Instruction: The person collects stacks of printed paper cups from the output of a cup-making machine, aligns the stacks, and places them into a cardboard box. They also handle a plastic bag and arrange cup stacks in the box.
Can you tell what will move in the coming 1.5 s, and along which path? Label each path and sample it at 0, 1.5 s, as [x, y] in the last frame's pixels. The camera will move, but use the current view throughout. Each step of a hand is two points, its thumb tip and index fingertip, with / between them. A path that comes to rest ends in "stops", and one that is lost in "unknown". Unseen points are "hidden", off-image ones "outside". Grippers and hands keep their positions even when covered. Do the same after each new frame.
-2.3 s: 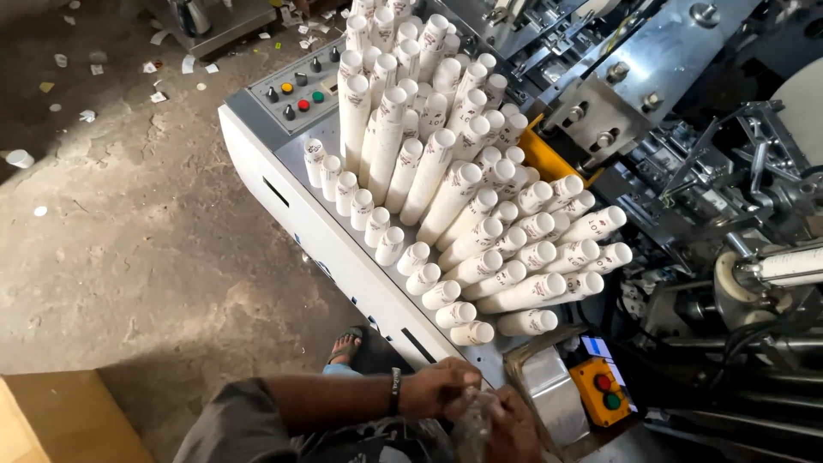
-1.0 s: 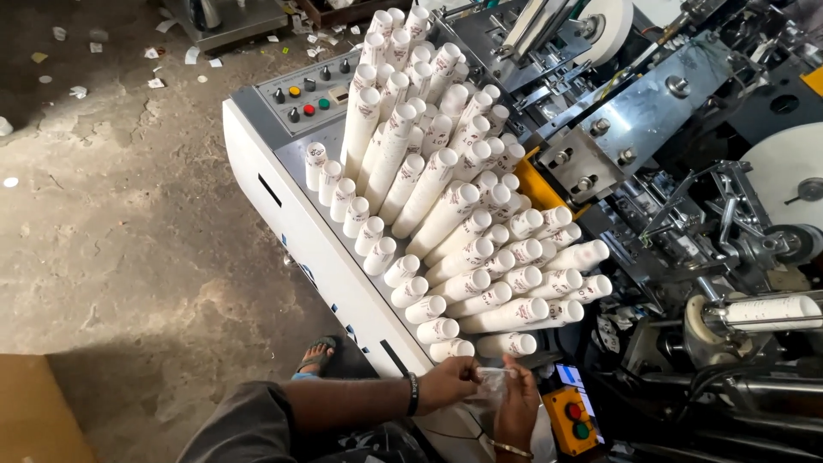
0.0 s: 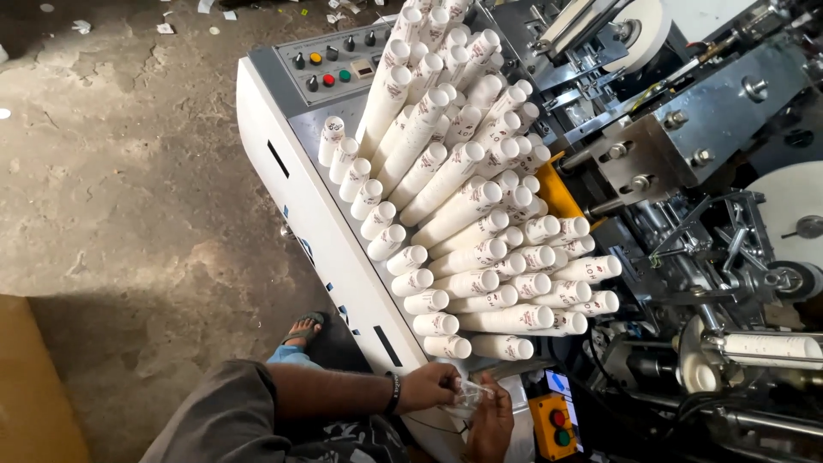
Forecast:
clear plastic bag: [467, 397] [440, 365]
left hand: [455, 400]/[455, 391] [432, 370]/[431, 352]
right hand: [491, 392]/[486, 386] [458, 353]/[455, 351]

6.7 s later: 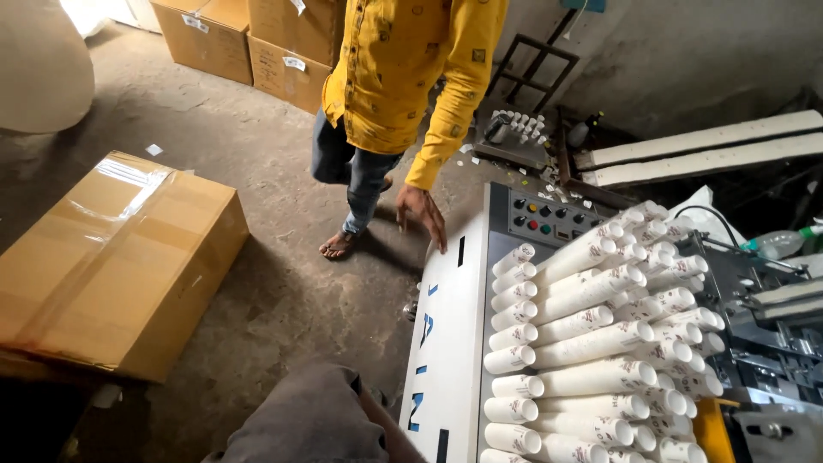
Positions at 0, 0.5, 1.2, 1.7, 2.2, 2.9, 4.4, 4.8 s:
short stack of paper cups: [503, 458] [503, 458] [503, 458] outside outside outside outside outside

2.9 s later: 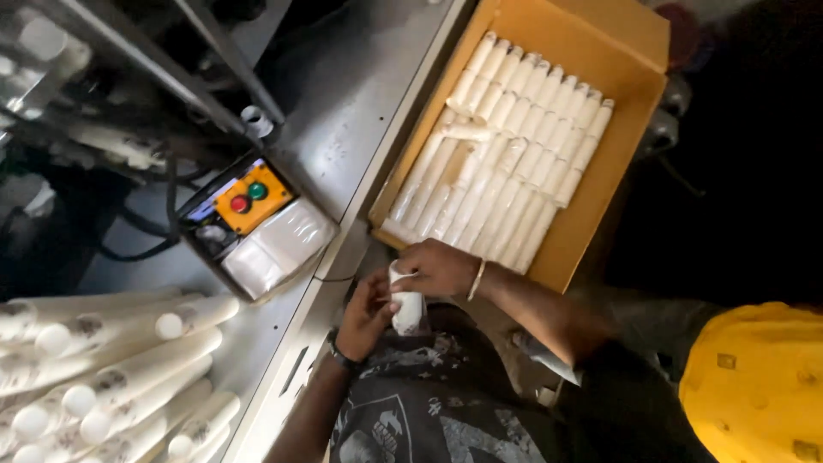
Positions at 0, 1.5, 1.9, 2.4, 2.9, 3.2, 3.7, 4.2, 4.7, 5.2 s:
short stack of paper cups: [408, 300] [492, 54] stops
short stack of paper cups: [203, 420] [203, 420] [203, 420] [203, 420] [203, 420] [203, 420] [203, 420] [229, 423] [314, 397] [319, 366]
clear plastic bag: hidden hidden [300, 254] [356, 319] [298, 430] outside [221, 432] [254, 384] [318, 385] [326, 349]
left hand: [392, 306]/[379, 270] [301, 274]/[302, 265] [294, 270]/[290, 260] [367, 334]/[346, 297] [280, 445]/[287, 434] outside [235, 461]/outside [245, 435]/[231, 423] [293, 398]/[278, 377] [282, 345]/[277, 334]
right hand: [400, 289]/[406, 279] [303, 273]/[304, 266] [355, 249]/[344, 238] [366, 324]/[371, 312] [299, 400]/[288, 401] outside outside/[174, 462] [213, 405]/[215, 406] [286, 364]/[290, 362] [284, 314]/[282, 312]

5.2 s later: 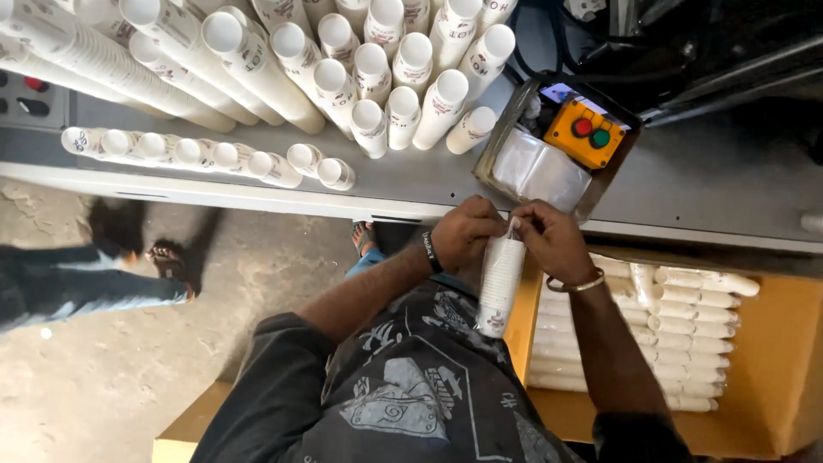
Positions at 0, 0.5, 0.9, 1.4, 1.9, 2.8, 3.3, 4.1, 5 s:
short stack of paper cups: [499, 283] [436, 254] [431, 247] [453, 248] [485, 265] [639, 308] stops
clear plastic bag: [500, 277] [437, 254] [430, 246] [453, 248] [497, 268] hidden hidden hidden hidden
clear plastic bag: hidden hidden hidden hidden hidden [553, 200] [673, 203] [422, 253] [321, 209]
left hand: [489, 235]/[504, 230] [425, 262]/[428, 258] [416, 262]/[419, 253] [446, 251]/[447, 244] [496, 281]/[508, 241] [533, 214]/[539, 210] [544, 204]/[549, 176] [420, 297]/[418, 279] [335, 236]/[332, 224]
right hand: [515, 224]/[511, 219] [571, 103]/[584, 74] [568, 100]/[579, 78] [458, 269]/[461, 256] [501, 280]/[509, 262] [564, 234]/[563, 208] [668, 234]/[670, 227] [442, 265]/[442, 260] [304, 177]/[305, 178]

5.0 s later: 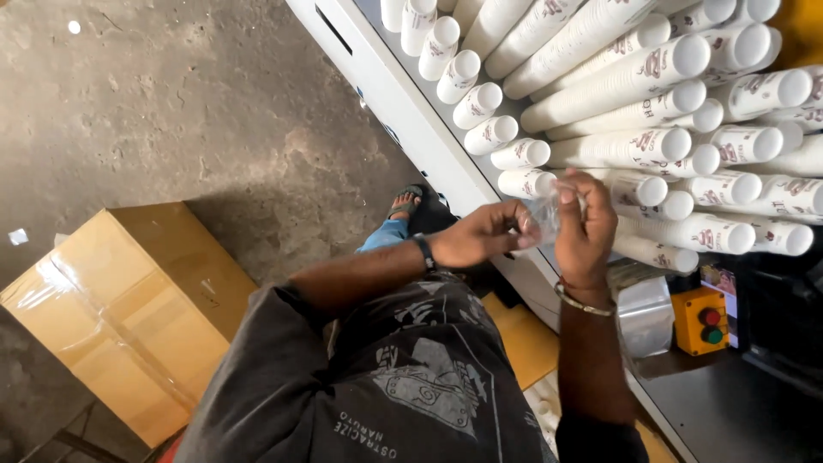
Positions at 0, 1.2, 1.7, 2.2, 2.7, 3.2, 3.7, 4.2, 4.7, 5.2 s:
short stack of paper cups: [525, 184] [510, 293] [591, 337] hidden hidden hidden hidden hidden hidden hidden
clear plastic bag: [540, 219] [508, 292] [589, 336] hidden hidden hidden hidden hidden hidden hidden
clear plastic bag: hidden hidden hidden hidden [653, 344] [792, 414] [603, 361] [523, 316] [477, 319] [533, 160]
left hand: [523, 246]/[528, 234] [510, 289]/[517, 284] [582, 342]/[615, 330] [621, 369]/[648, 373] [631, 348]/[639, 338] [637, 341]/[649, 338] [602, 362]/[636, 347] [529, 295]/[534, 296] [458, 282]/[448, 289] [506, 190]/[499, 171]
right hand: [565, 189]/[556, 187] [506, 307]/[504, 300] [595, 361]/[619, 351] [561, 454]/[573, 441] [640, 361]/[643, 347] [766, 448]/[769, 441] [607, 358]/[603, 362] [547, 308]/[547, 304] [538, 318]/[530, 324] [529, 148]/[519, 145]

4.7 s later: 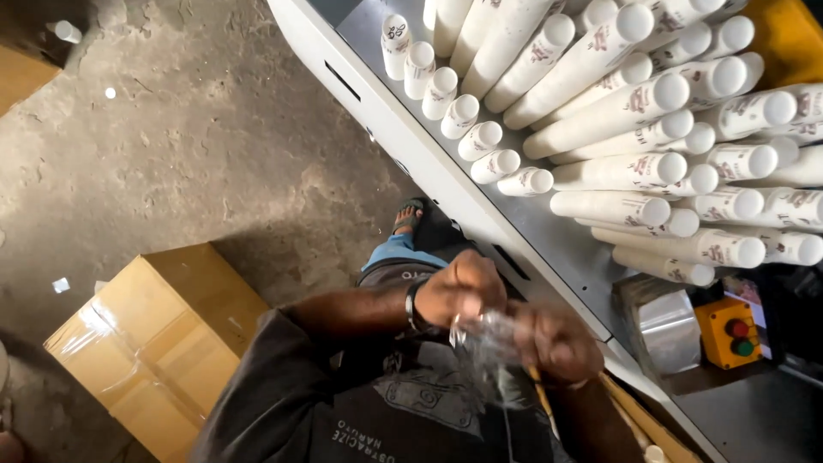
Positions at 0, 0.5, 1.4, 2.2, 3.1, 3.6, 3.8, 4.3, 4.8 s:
short stack of paper cups: [525, 183] [517, 194] [530, 287] outside hidden hidden hidden hidden hidden
clear plastic bag: [489, 350] [536, 188] [531, 287] hidden hidden hidden hidden hidden hidden
clear plastic bag: hidden hidden hidden hidden [728, 416] [777, 396] [631, 359] [528, 257] [458, 222]
left hand: [467, 317]/[459, 322] [512, 218]/[504, 200] [515, 285]/[509, 286] [650, 393]/[688, 399] [655, 357]/[673, 347] [684, 373]/[674, 363] [633, 376]/[650, 349] [517, 274]/[539, 224] [459, 251]/[473, 226]
right hand: [549, 345]/[542, 351] [531, 177]/[522, 174] [519, 307]/[526, 292] [619, 449]/[619, 443] [744, 435]/[750, 439] [750, 442]/[752, 447] [633, 362]/[626, 367] [531, 269]/[538, 273] [504, 226]/[508, 225]

